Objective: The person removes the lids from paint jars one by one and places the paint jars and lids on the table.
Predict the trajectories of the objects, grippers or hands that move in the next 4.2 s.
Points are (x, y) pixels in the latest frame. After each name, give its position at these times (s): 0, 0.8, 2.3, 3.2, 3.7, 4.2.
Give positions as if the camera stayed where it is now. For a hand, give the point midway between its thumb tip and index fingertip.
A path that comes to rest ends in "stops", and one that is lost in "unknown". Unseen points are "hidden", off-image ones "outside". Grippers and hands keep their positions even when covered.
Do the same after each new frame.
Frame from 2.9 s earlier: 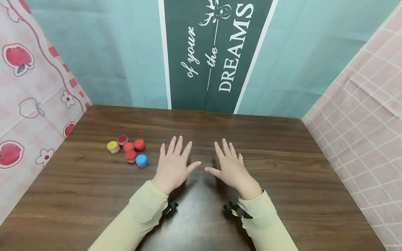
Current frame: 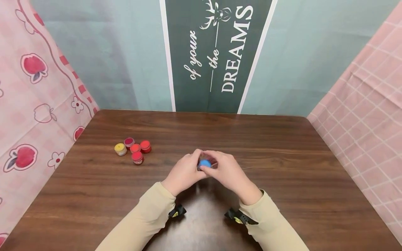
small blue paint jar: (205, 165) (206, 157) (204, 161) stops

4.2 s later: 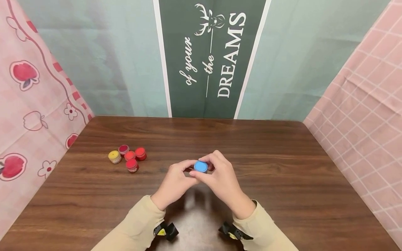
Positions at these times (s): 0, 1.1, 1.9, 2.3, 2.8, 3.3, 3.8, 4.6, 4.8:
right hand: (198, 172) (200, 170) (200, 167) (200, 170) (200, 167) (200, 168) (200, 166) (202, 164) (202, 163)

